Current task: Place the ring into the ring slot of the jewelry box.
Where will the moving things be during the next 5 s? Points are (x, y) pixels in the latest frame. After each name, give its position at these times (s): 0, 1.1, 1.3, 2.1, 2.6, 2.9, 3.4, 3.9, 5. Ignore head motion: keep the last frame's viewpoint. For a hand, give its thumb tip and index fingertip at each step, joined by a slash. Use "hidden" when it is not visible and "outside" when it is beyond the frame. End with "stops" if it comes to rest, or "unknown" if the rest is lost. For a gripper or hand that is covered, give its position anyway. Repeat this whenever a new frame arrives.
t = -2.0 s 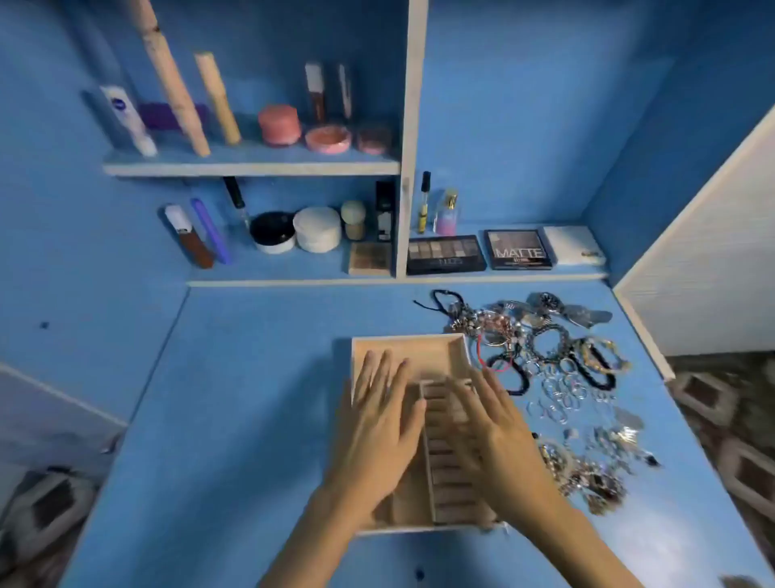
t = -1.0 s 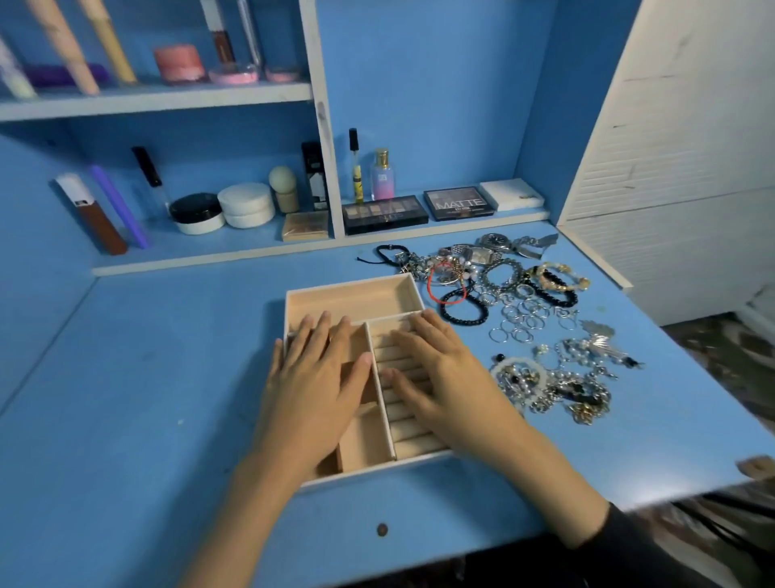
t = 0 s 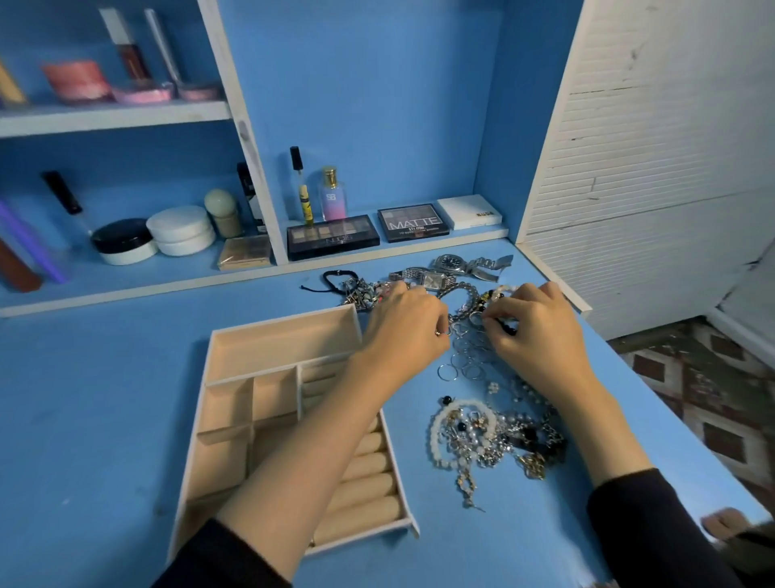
shiny silver ring: hidden (287, 335) (295, 339) (297, 341) (332, 339) hidden hidden hidden hidden
left hand: (451, 320)/(450, 320) (276, 325)/(289, 327) (283, 328)/(296, 330) (286, 330)/(301, 328) (329, 339)/(333, 340) (348, 343)/(345, 353) (356, 357)/(352, 364) (362, 355)/(358, 353) (368, 342)/(379, 334)
right hand: (491, 316)/(484, 316) (319, 365)/(315, 364) (322, 371)/(319, 374) (315, 360)/(322, 363) (360, 295)/(354, 305) (375, 290)/(369, 300) (373, 293)/(369, 303) (372, 294)/(370, 305) (439, 296)/(436, 304)

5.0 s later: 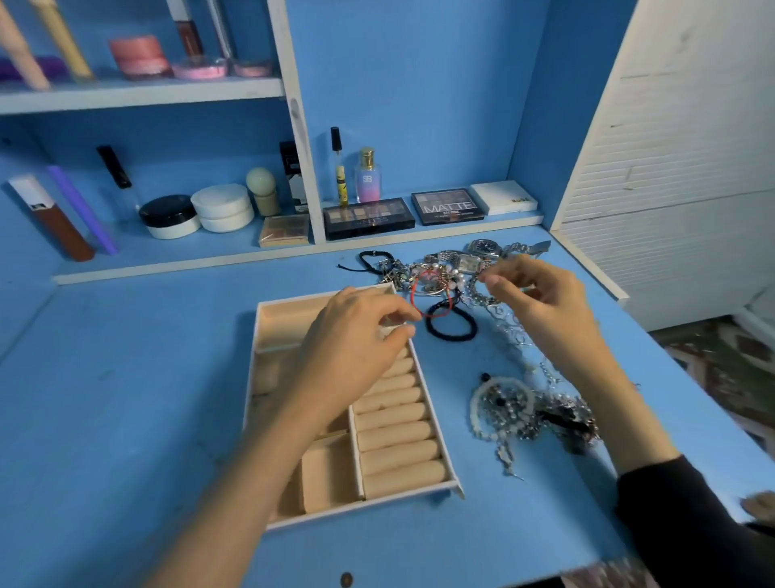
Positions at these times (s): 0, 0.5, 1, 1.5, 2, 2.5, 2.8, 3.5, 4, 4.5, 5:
thin silver ring: hidden hidden hidden hidden (401, 349) (420, 362) (426, 360) (388, 348) hidden hidden hidden
thin silver ring: hidden hidden hidden (499, 309) (489, 317) (487, 315) (490, 310) (476, 307) (389, 336) (390, 347) (386, 363)
left hand: (415, 317)/(425, 310) (503, 346)/(495, 323) (497, 351)/(493, 334) (497, 351)/(494, 338) (410, 339)/(416, 329) (428, 357)/(424, 352) (435, 353)/(431, 350) (397, 341)/(395, 338) (362, 373)/(358, 382) (365, 377)/(375, 373) (340, 341)/(360, 335)
right hand: (484, 276)/(480, 284) (505, 329)/(500, 317) (493, 344)/(496, 333) (505, 315)/(516, 317) (487, 312)/(489, 309) (489, 321)/(484, 313) (499, 316)/(490, 308) (483, 315)/(476, 309) (397, 336)/(392, 336) (402, 345)/(398, 344) (396, 356)/(392, 358)

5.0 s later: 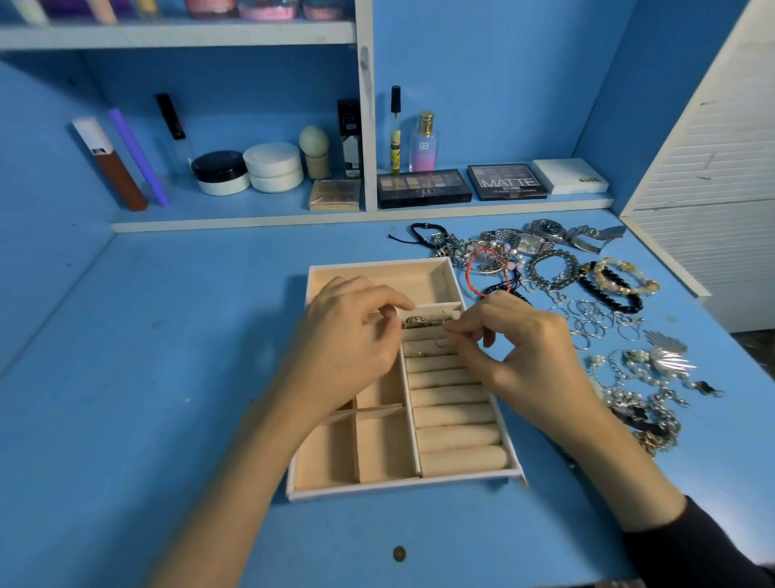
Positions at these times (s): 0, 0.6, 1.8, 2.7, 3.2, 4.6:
thin silver ring: (443, 339) (428, 353) hidden hidden hidden hidden
thin silver ring: hidden hidden hidden (558, 310) (540, 308) (529, 305)
left hand: (399, 311)/(418, 308) (384, 302)/(404, 292) (534, 301)/(542, 293) (566, 311)/(563, 307) (548, 310)/(539, 306) (537, 307)/(531, 303)
right hand: (455, 334)/(450, 335) (446, 343)/(446, 352) (610, 292)/(581, 285) (600, 294)/(582, 289) (552, 314)/(568, 304) (552, 309)/(553, 304)

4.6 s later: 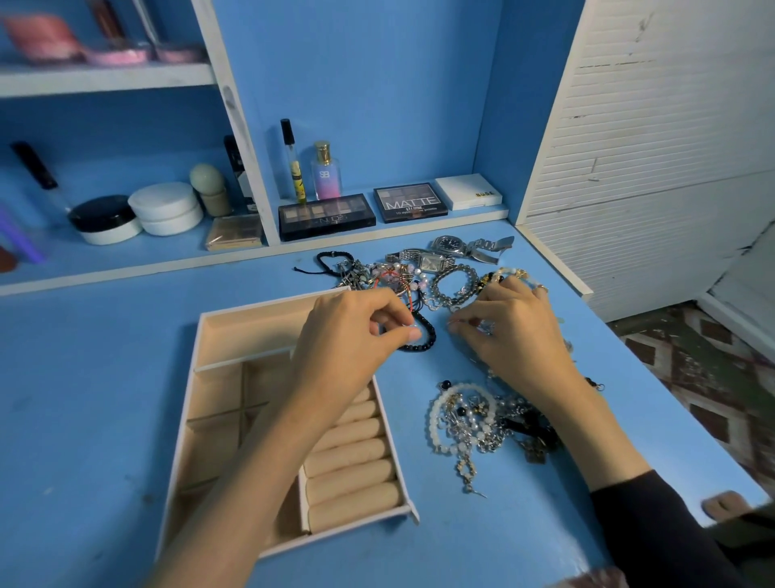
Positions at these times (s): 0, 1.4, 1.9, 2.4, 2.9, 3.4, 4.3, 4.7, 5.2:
thin silver ring: (452, 318) (347, 386) (344, 391) (345, 388) (347, 388) (347, 388) hidden hidden hidden
thin silver ring: (415, 329) (314, 356) (315, 357) (315, 357) (319, 406) (315, 411) hidden hidden hidden
left hand: (424, 329)/(416, 327) (316, 354)/(311, 353) (316, 355)/(311, 352) (317, 356)/(313, 353) (327, 401)/(315, 405) (303, 420)/(319, 411) (358, 345)/(379, 344) (468, 325)/(480, 309) (483, 340)/(484, 323)
right hand: (451, 326)/(450, 320) (359, 388)/(343, 380) (351, 390)/(353, 392) (352, 379)/(352, 384) (367, 331)/(363, 333) (368, 330)/(362, 334) (448, 302)/(433, 303) (517, 314)/(489, 311) (522, 309)/(495, 309)

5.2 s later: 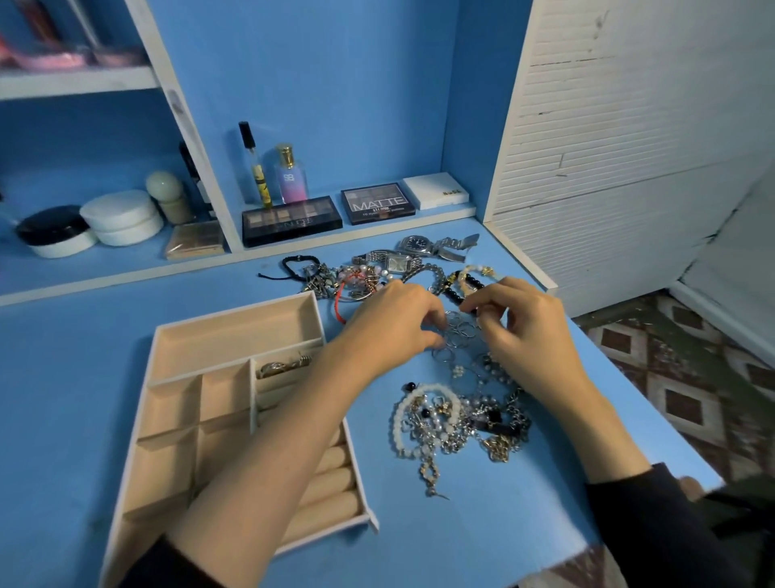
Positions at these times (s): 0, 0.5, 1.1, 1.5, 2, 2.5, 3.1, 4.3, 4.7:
thin silver ring: hidden hidden (435, 323) (411, 323) (408, 328) (356, 345) (273, 354) (271, 361) (292, 370)
thin silver ring: (442, 354) (442, 354) (442, 354) (442, 354) (435, 349) (401, 337) (289, 402) (288, 418) (292, 416)
left hand: (449, 339)/(451, 322) (451, 342)/(439, 323) (445, 339)/(439, 321) (422, 324)/(417, 312) (418, 326)/(416, 323) (360, 335)/(365, 334) (275, 348)/(273, 342) (269, 352)/(270, 345) (292, 366)/(294, 361)
right hand: (485, 307)/(459, 307) (483, 309)/(458, 311) (481, 311)/(456, 311) (431, 341)/(433, 333) (428, 344)/(432, 341) (409, 331)/(399, 329) (306, 396)/(306, 399) (301, 408)/(302, 413) (336, 329)/(330, 332)

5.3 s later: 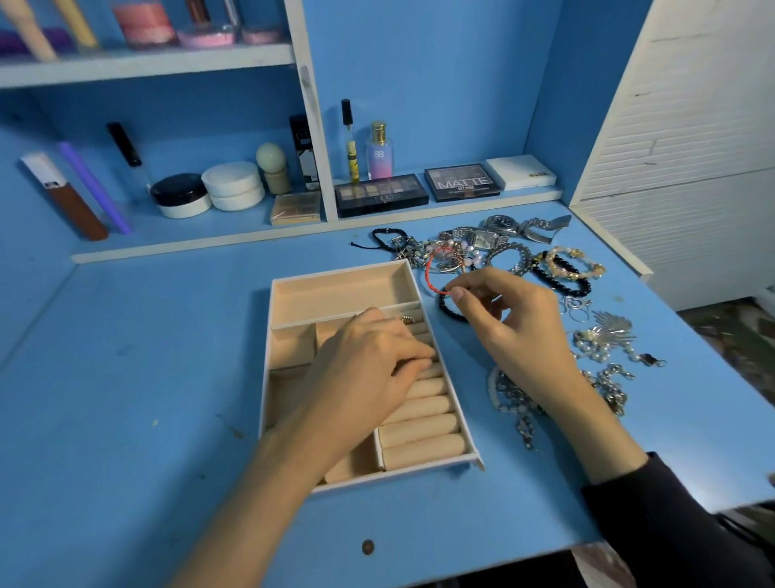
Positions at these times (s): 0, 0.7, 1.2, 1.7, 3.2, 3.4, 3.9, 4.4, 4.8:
thin silver ring: hidden hidden hidden hidden (521, 307) (486, 308) (360, 314) stops
thin silver ring: hidden hidden hidden hidden (534, 307) (500, 304) (391, 359) (381, 382) (386, 384)
left hand: (433, 363)/(439, 354) (416, 359)/(436, 359) (497, 303)/(507, 294) (547, 323)/(536, 309) (527, 310)/(523, 308) (490, 307)/(490, 304) (364, 311)/(369, 302) (357, 312)/(359, 304) (359, 316)/(361, 305)
right hand: (455, 289)/(447, 292) (459, 287)/(448, 290) (568, 261)/(542, 257) (575, 265)/(551, 258) (532, 306)/(540, 304) (499, 302)/(520, 307) (391, 361)/(402, 364) (387, 384)/(378, 385) (395, 381)/(388, 384)

